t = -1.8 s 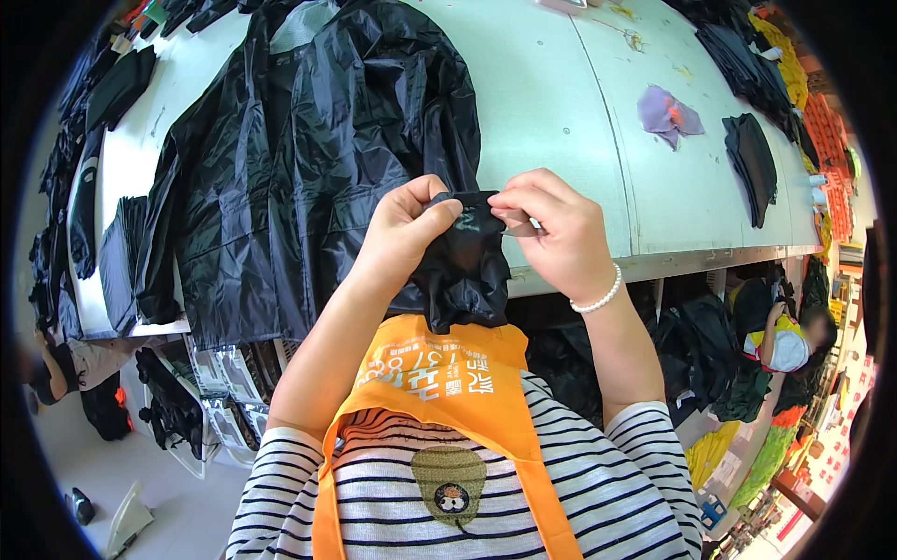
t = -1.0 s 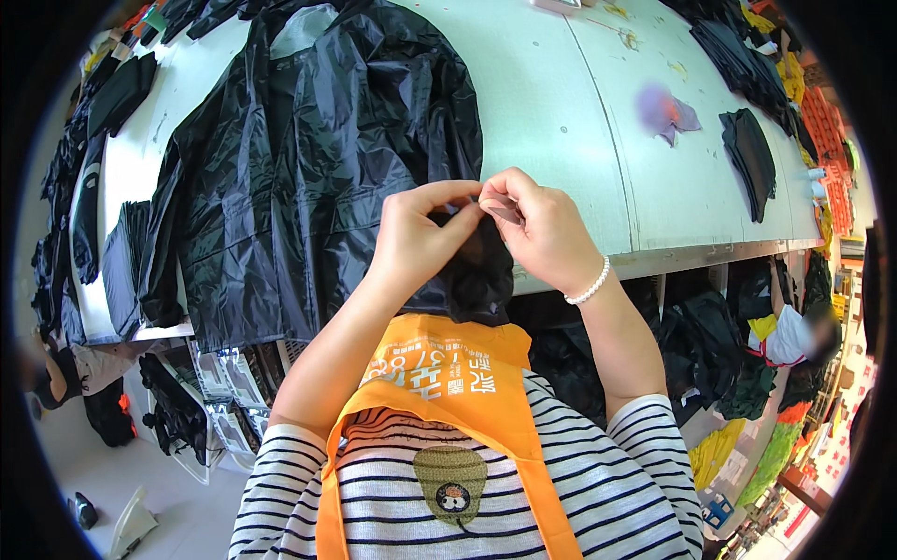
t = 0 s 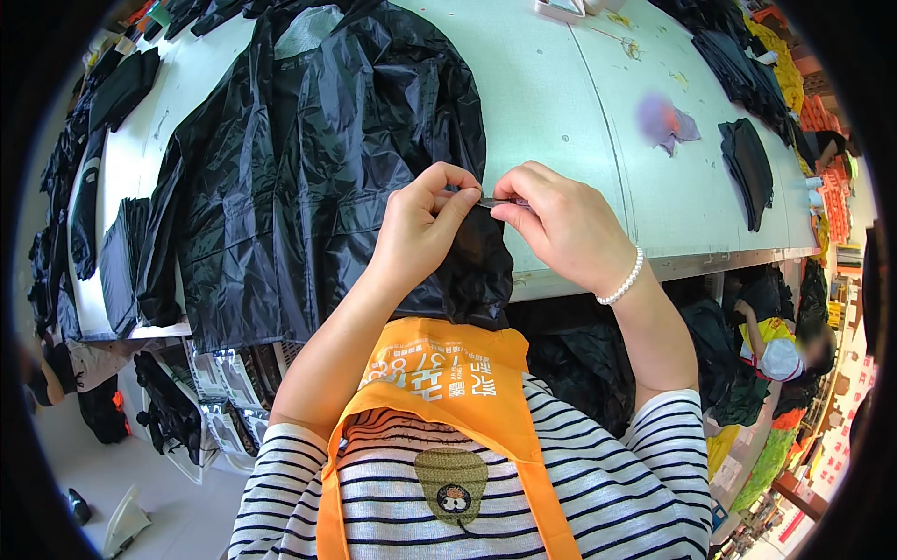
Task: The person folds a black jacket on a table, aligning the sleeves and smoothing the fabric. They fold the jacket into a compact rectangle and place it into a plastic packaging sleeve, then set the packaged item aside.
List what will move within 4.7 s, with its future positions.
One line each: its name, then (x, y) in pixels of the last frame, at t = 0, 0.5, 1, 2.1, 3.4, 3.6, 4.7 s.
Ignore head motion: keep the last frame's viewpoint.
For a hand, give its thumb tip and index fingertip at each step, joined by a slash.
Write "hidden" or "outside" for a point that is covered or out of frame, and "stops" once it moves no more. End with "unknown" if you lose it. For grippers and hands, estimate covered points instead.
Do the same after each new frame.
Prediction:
small thread snips: (502, 203) (501, 205) (498, 214) (535, 230) (611, 295) (659, 296) (661, 312)
left hand: (470, 193)/(467, 191) (476, 197)/(472, 192) (478, 200)/(477, 197) (482, 253)/(471, 206) (433, 225)/(422, 221) (457, 250)/(463, 241) (518, 278)/(525, 278)
right hand: (500, 212)/(513, 203) (503, 212)/(516, 202) (509, 210)/(522, 207) (503, 206)/(508, 211) (546, 276)/(570, 276) (608, 265)/(621, 270) (567, 305)/(583, 278)

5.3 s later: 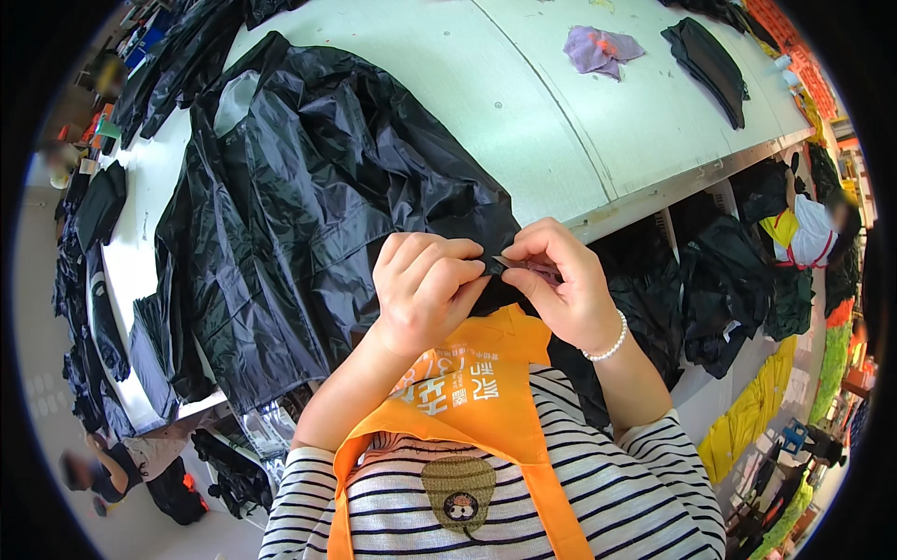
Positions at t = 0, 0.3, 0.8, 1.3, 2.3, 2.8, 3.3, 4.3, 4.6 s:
black jacket: (311, 213) (308, 238) (308, 238) (286, 252) (295, 273) (297, 274) (302, 281) (302, 286) (296, 293)
small thread snips: (521, 266) (519, 138) (512, 113) (506, 87) hidden hidden hidden hidden hidden
left hand: (478, 266)/(470, 268) (501, 324)/(494, 286) (318, 413)/(327, 410) (300, 367)/(315, 347) (308, 332)/(326, 334) (318, 332)/(328, 338) (304, 343)/(317, 343) (314, 351)/(326, 353) (307, 362)/(323, 366)
right hand: (508, 277)/(513, 256) (518, 152)/(523, 135) (560, 32)/(568, 21) (287, 341)/(301, 326) (333, 348)/(334, 353) (321, 368)/(321, 359) (351, 375)/(356, 374) (341, 368)/(342, 372) (326, 362)/(329, 367)

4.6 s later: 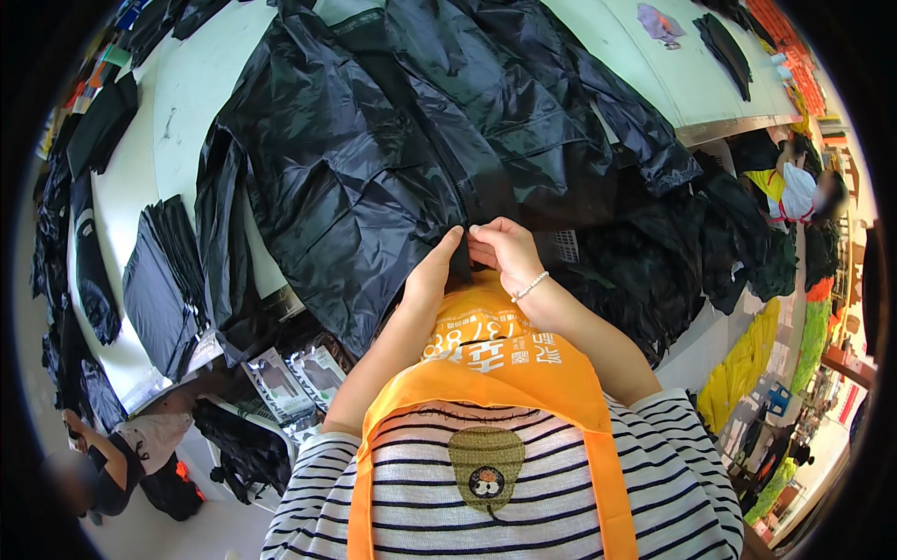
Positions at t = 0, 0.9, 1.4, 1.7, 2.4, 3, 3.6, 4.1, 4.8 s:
black jacket: (430, 157) (434, 159) (420, 151) (419, 165) (413, 164) (404, 144) (392, 142) (398, 130) (395, 119)
left hand: (456, 226)/(466, 235) (450, 237)/(458, 248) (455, 271)/(449, 262) (472, 299)/(450, 273) (434, 207)/(411, 193) (445, 183)/(377, 158) (443, 202)/(401, 168) (342, 43)/(315, 53) (339, 23)/(344, 32)
right hand: (475, 228)/(479, 233) (473, 231)/(477, 235) (464, 249)/(461, 244) (424, 150)/(422, 149) (413, 21)/(392, 9) (418, 161)/(410, 146) (359, 43)/(361, 40) (377, 24)/(383, 18) (341, 36)/(350, 33)

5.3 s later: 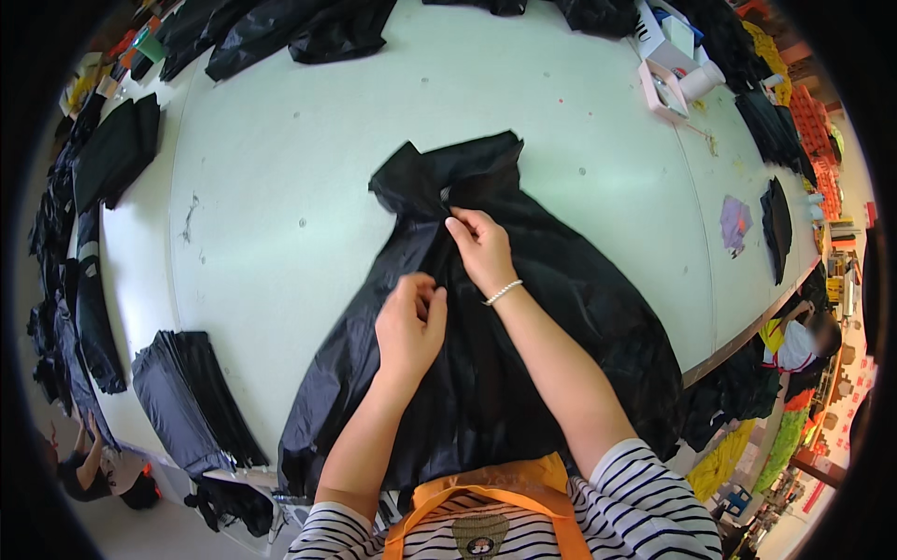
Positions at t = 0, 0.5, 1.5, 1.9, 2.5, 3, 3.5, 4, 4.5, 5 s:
black jacket: (469, 336) (467, 355) (458, 354) (459, 315) (465, 306) (474, 318) (469, 346) (478, 383) (502, 409) (493, 408)
left hand: (441, 291)/(429, 286) (458, 344)/(441, 363) (381, 439)/(347, 417) (355, 342)/(323, 313) (453, 365)/(435, 377) (455, 367)/(463, 368) (417, 478)/(421, 489) (485, 475)/(478, 469) (493, 487)/(490, 481) (487, 478)/(483, 471)
right hand: (448, 228)/(454, 220) (472, 361)/(475, 352) (535, 378)/(558, 347) (562, 268)/(581, 236) (479, 378)/(491, 375) (464, 384)/(473, 376) (465, 352)/(474, 345) (504, 484)/(505, 473) (501, 487)/(498, 480) (502, 489)/(497, 488)

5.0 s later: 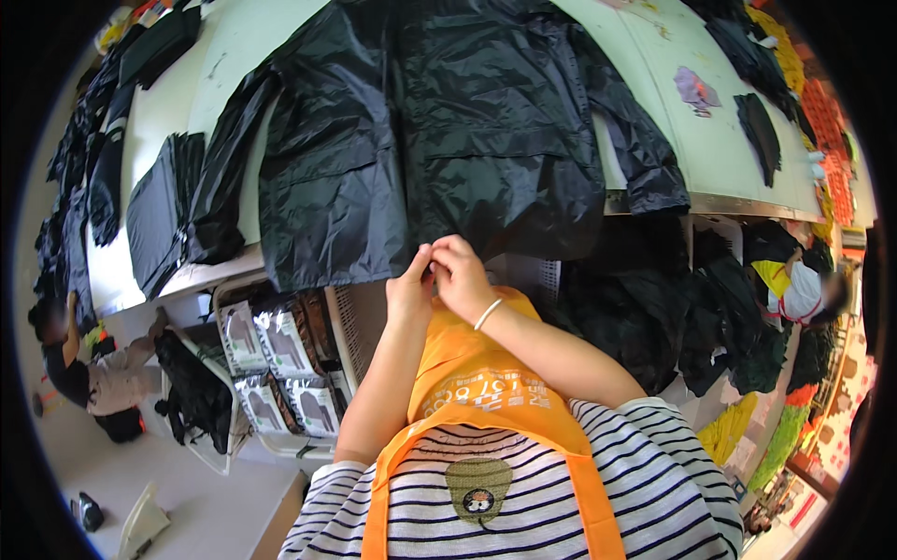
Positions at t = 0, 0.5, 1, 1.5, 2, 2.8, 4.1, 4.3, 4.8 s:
black jacket: (423, 133) (444, 140) (430, 99) (513, 286) (619, 321) (477, 77) (370, 105) (364, 109) (396, 124)
left hand: (422, 249)/(419, 245) (376, 293)/(365, 291) (490, 103)/(444, 85) outside (543, 334)/(587, 314) (341, 244)/(294, 230) (243, 113)/(244, 126) (242, 114)/(241, 129) (203, 138)/(214, 146)
right hand: (437, 261)/(429, 252) (548, 69)/(550, 58) (514, 141)/(479, 120) (516, 147)/(506, 124) (713, 313)/(710, 303) (398, 9)/outside (506, 79)/(508, 52) stops

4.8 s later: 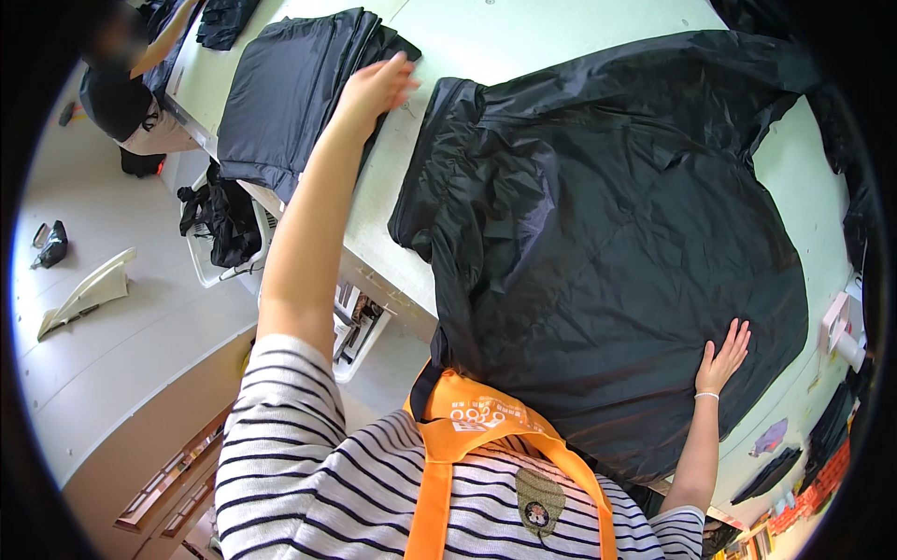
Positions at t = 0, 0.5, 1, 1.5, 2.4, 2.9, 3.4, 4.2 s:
black jacket: (610, 238) (606, 259) (629, 283) (607, 259) (649, 328) (629, 313) (626, 312) (653, 307)
small thread snips: hidden hidden hidden (755, 457) (702, 427) (470, 370) (459, 342) (728, 425)
left hand: (405, 65)/(413, 79) (386, 237)/(393, 233) (327, 199)/(332, 184) (331, 164)/(315, 152) (448, 236)/(439, 221) (426, 233)/(415, 230) (415, 226)/(407, 226) (478, 287)/(467, 249)
right hand: (711, 339)/(738, 320) (714, 334)/(737, 317) (701, 355)/(722, 341) (734, 460)/(751, 447) (695, 373)/(702, 358) (487, 269)/(500, 248) (477, 258)/(484, 240) (713, 411)/(724, 410)

